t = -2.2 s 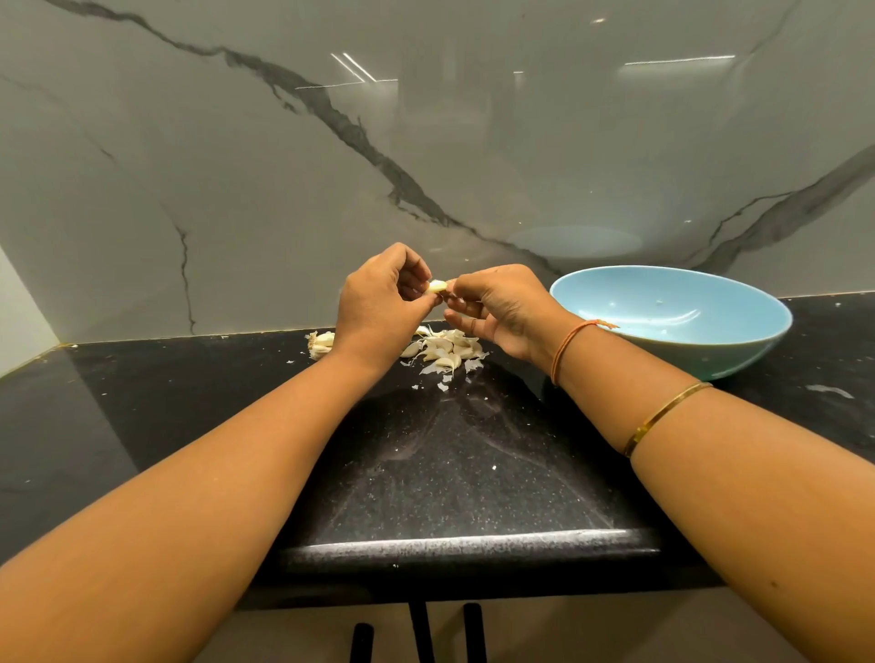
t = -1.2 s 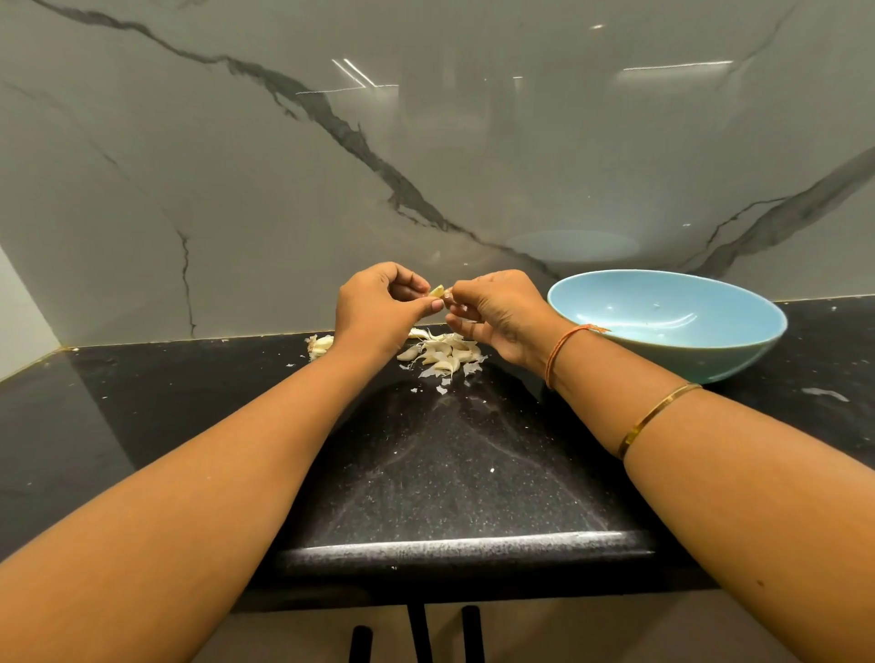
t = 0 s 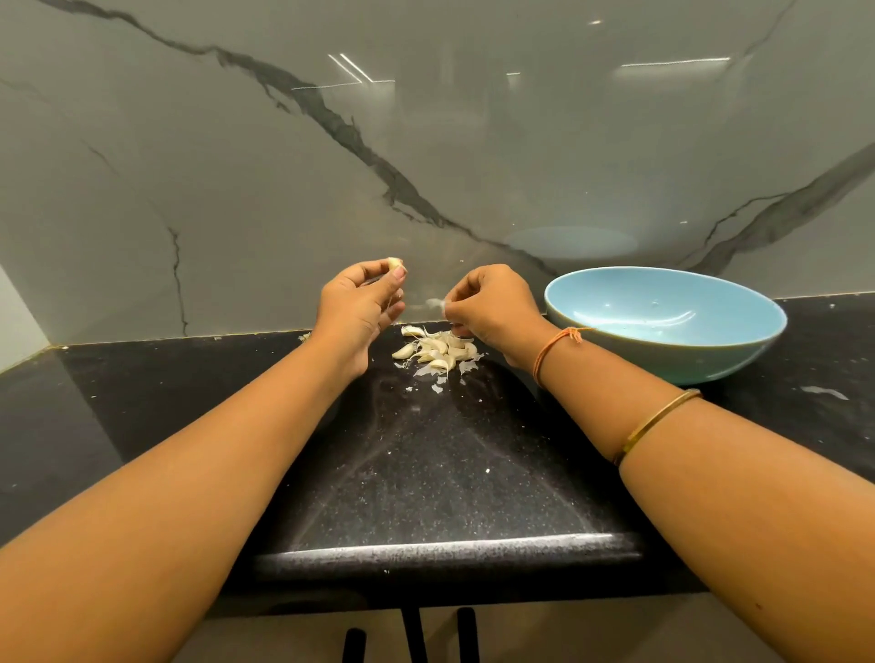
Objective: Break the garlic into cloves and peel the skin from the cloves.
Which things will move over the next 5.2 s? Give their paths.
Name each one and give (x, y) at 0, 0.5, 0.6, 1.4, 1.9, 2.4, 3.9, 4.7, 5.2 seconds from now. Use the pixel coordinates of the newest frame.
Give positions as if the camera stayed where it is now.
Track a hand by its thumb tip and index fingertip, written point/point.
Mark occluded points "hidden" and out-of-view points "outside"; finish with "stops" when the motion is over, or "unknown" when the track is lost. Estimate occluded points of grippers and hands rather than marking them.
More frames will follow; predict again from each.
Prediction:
garlic clove: (395, 264) (419, 284) (421, 285) (440, 283) (426, 270) (423, 278) (437, 285) (414, 278) (428, 284)
left hand: (404, 271)/(400, 264) (419, 288)/(422, 271) (418, 292)/(419, 275) (432, 291)/(430, 274) (418, 279)/(420, 266) (414, 284)/(409, 275) (426, 280)/(436, 264) (399, 292)/(409, 270) (408, 261)/(425, 292)
right hand: (447, 312)/(447, 315) (435, 302)/(448, 292) (440, 301)/(436, 293) (451, 272)/(440, 287) (435, 286)/(436, 305) (439, 283)/(444, 287) (441, 271)/(448, 286) (423, 285)/(426, 282) (431, 295)/(435, 282)

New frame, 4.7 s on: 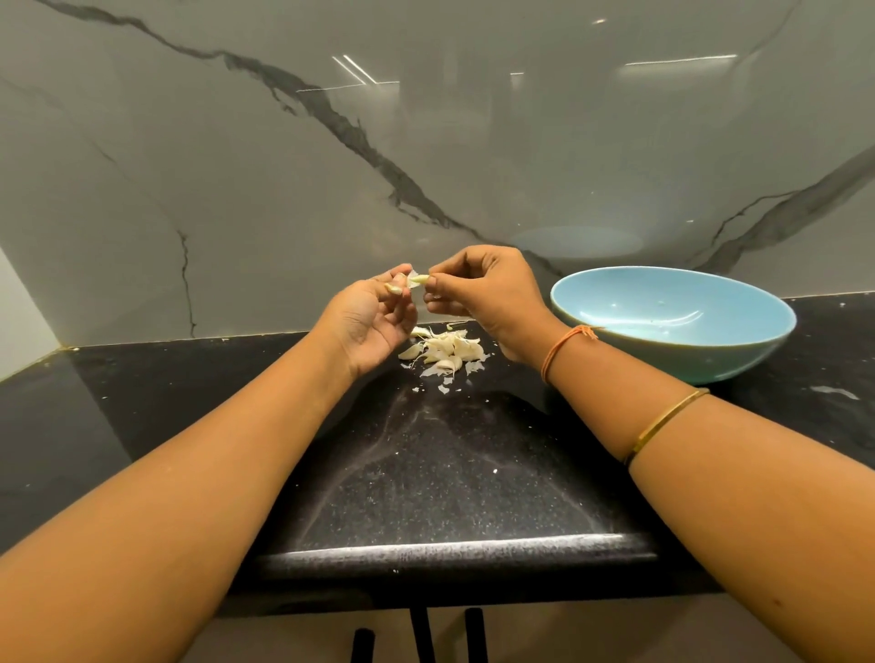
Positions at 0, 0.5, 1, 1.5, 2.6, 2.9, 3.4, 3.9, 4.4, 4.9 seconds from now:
garlic clove: (420, 279) (433, 285) (435, 276) (424, 274) (430, 282) (442, 286) (501, 301) (560, 317) (621, 333) (621, 333)
left hand: (404, 293)/(415, 271) (413, 262)/(431, 293) (421, 266)/(427, 285) (408, 259)/(422, 279) (407, 267)/(417, 286) (428, 286)/(429, 260) (421, 269)/(428, 284) (411, 303)/(425, 287) (409, 304)/(418, 287) (404, 306)/(413, 290)
right hand: (429, 286)/(432, 283) (437, 296)/(440, 283) (449, 271)/(442, 282) (446, 279)/(453, 290) (436, 276)/(428, 271) (439, 274)/(441, 272) (592, 258)/(591, 266) (592, 264)/(593, 273) (443, 290)/(435, 295) (405, 343)/(400, 339)

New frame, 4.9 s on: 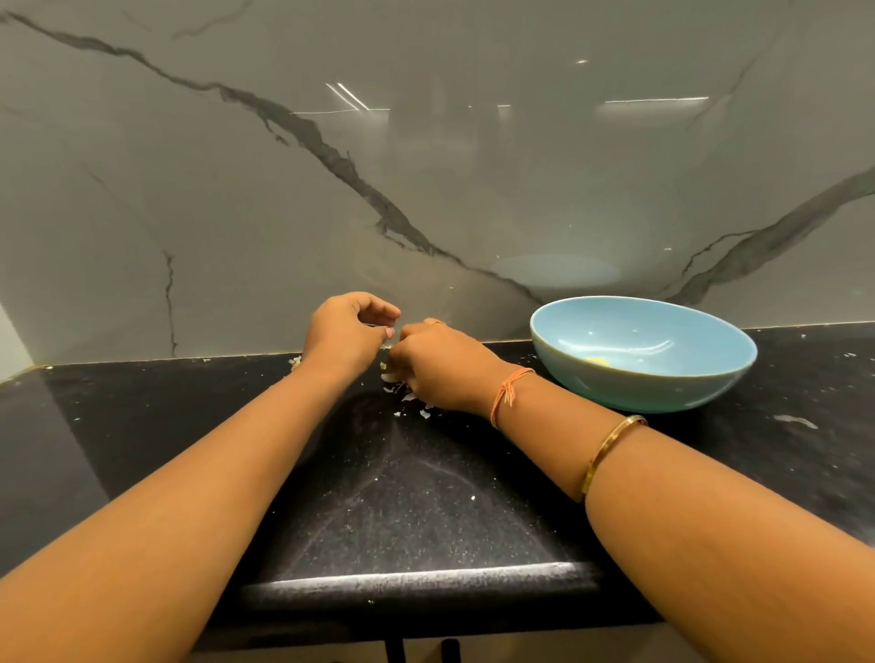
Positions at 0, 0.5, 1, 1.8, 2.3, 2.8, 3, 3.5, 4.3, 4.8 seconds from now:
garlic clove: (388, 375) (419, 324) (421, 312) (405, 292) (409, 297) (411, 302) (414, 305) stops
left hand: (388, 330)/(397, 314) (395, 318)/(405, 311) (421, 309)/(426, 315) (411, 298)/(409, 284) (416, 303)/(412, 294) (418, 310)/(412, 304) (419, 312)/(414, 305) (426, 316)/(425, 306) (422, 315)/(415, 310) (418, 321)/(418, 317)
right hand: (388, 367)/(384, 363) (414, 318)/(423, 313) (418, 310)/(429, 312) (412, 315)/(407, 326) (419, 292)/(411, 299) (419, 301)/(414, 307) (416, 302)/(416, 308) (423, 304)/(428, 311) stops

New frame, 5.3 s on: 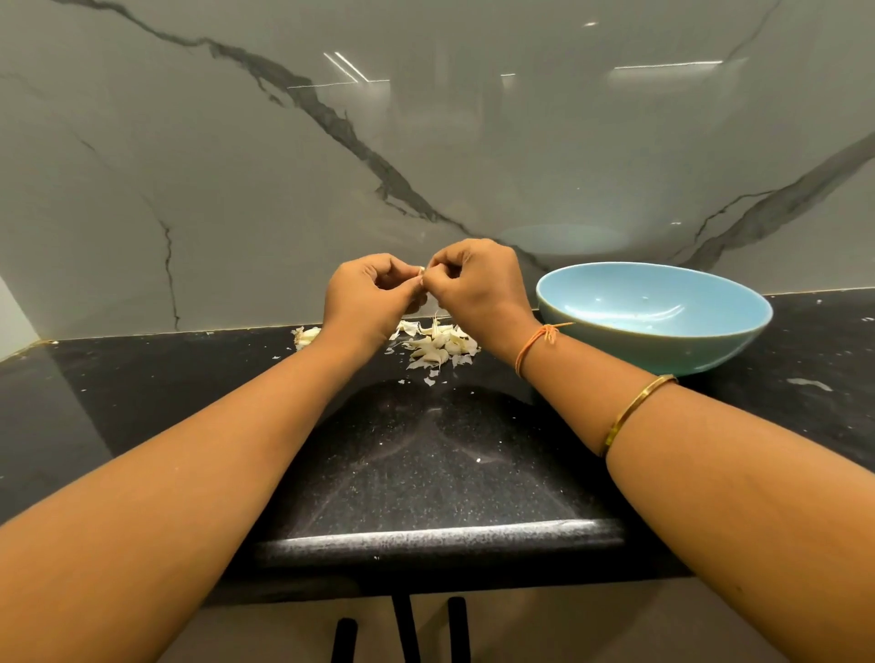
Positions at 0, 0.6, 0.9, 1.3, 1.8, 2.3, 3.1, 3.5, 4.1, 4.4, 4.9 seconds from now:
left hand: (426, 280)/(424, 276) (419, 278)/(417, 269) (427, 286)/(422, 280) (427, 288)/(421, 287) (429, 277)/(425, 270) (418, 282)/(430, 268) (419, 283)/(434, 283) (418, 287)/(429, 300) (414, 293)/(427, 306) (416, 278)/(427, 290) (417, 290)/(426, 301)
right hand: (434, 264)/(425, 280) (421, 267)/(420, 282) (422, 271)/(424, 287) (424, 272)/(436, 289) (434, 265)/(424, 272) (419, 271)/(425, 282) (423, 269)/(428, 277) (425, 275)/(431, 289) (426, 278)/(436, 286) (431, 277)/(416, 289) (430, 274)/(437, 293)

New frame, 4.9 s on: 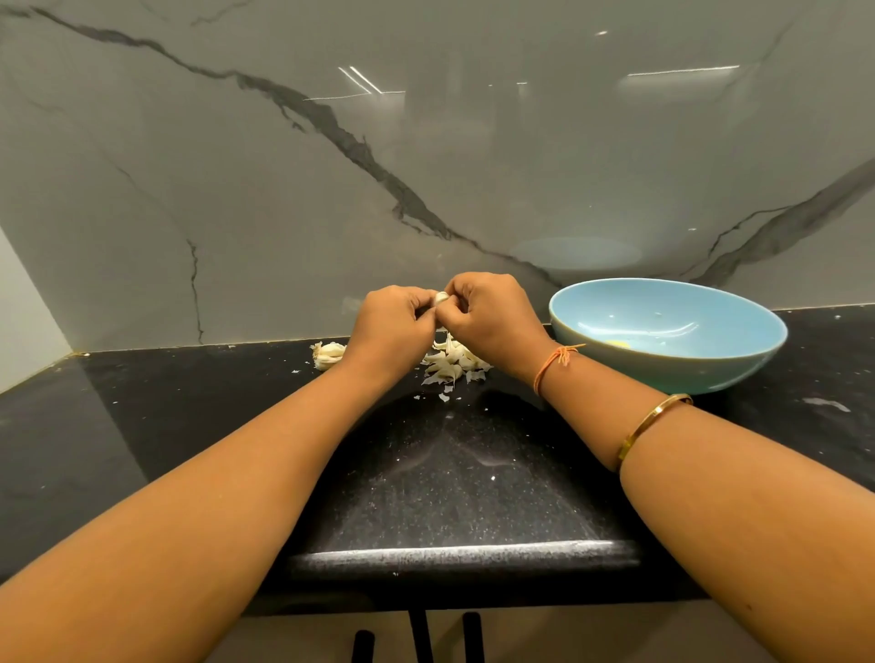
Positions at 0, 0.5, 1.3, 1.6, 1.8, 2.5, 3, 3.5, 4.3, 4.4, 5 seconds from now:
garlic clove: (440, 297) (436, 298) (435, 287) (435, 282) (437, 286) (421, 265) (428, 277) (434, 283) (429, 290) (429, 290) (422, 286)
left hand: (431, 307)/(440, 317) (436, 299)/(435, 322) (438, 292)/(446, 281) (440, 288)/(447, 273) (442, 291)/(448, 276) (426, 263)/(426, 266) (429, 289)/(427, 279) (429, 284)/(433, 278) (424, 282)/(429, 280) (424, 283)/(428, 279) (415, 281)/(420, 274)
right hand: (444, 292)/(452, 310) (438, 296)/(454, 312) (448, 280)/(444, 311) (446, 273)/(439, 300) (449, 275)/(441, 300) (456, 273)/(448, 301) (458, 294)/(447, 296) (441, 277)/(435, 282) (437, 282)/(440, 290) (439, 283)/(439, 291) (448, 275)/(433, 282)

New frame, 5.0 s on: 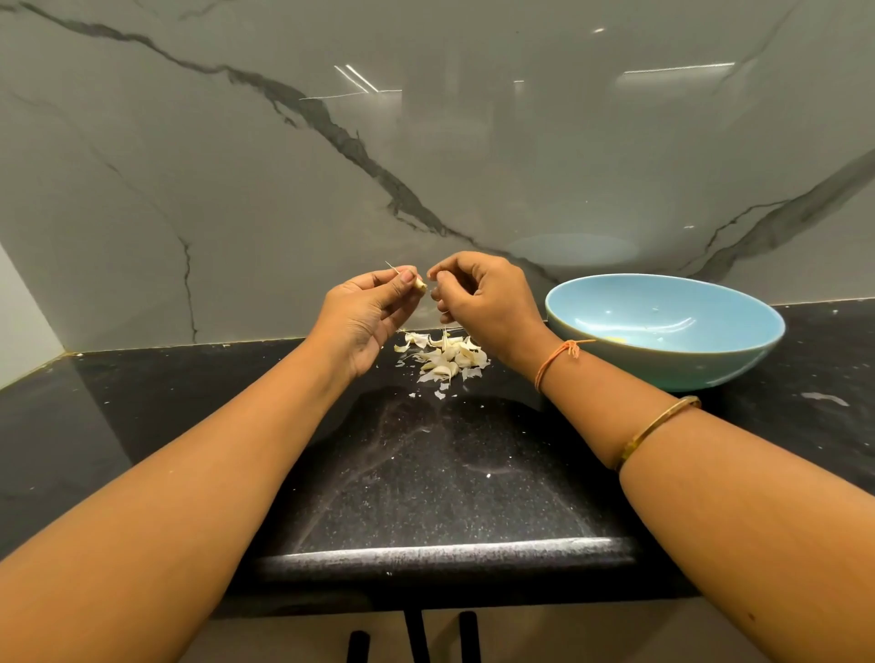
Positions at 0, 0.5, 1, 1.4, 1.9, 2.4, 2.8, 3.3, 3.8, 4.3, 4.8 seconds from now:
garlic clove: (417, 283) (423, 287) (425, 288) (427, 292) (419, 291) (422, 295) (425, 295) (416, 286) (427, 287) (422, 280) (434, 279)
left hand: (410, 278)/(415, 271) (415, 279)/(419, 272) (420, 281)/(426, 275) (421, 285)/(431, 281) (415, 278)/(423, 280) (421, 283)/(420, 282) (425, 283)/(427, 286) (413, 277)/(419, 274) (419, 275)/(424, 278) (413, 267)/(424, 274) (428, 287)/(434, 271)
right hand: (443, 271)/(428, 279) (433, 281)/(431, 289) (435, 281)/(438, 286) (456, 265)/(459, 282) (435, 282)/(431, 286) (429, 287)/(432, 295) (430, 286)/(437, 293) (435, 294)/(432, 291) (427, 288)/(439, 294) (430, 283)/(432, 288) (440, 280)/(429, 273)

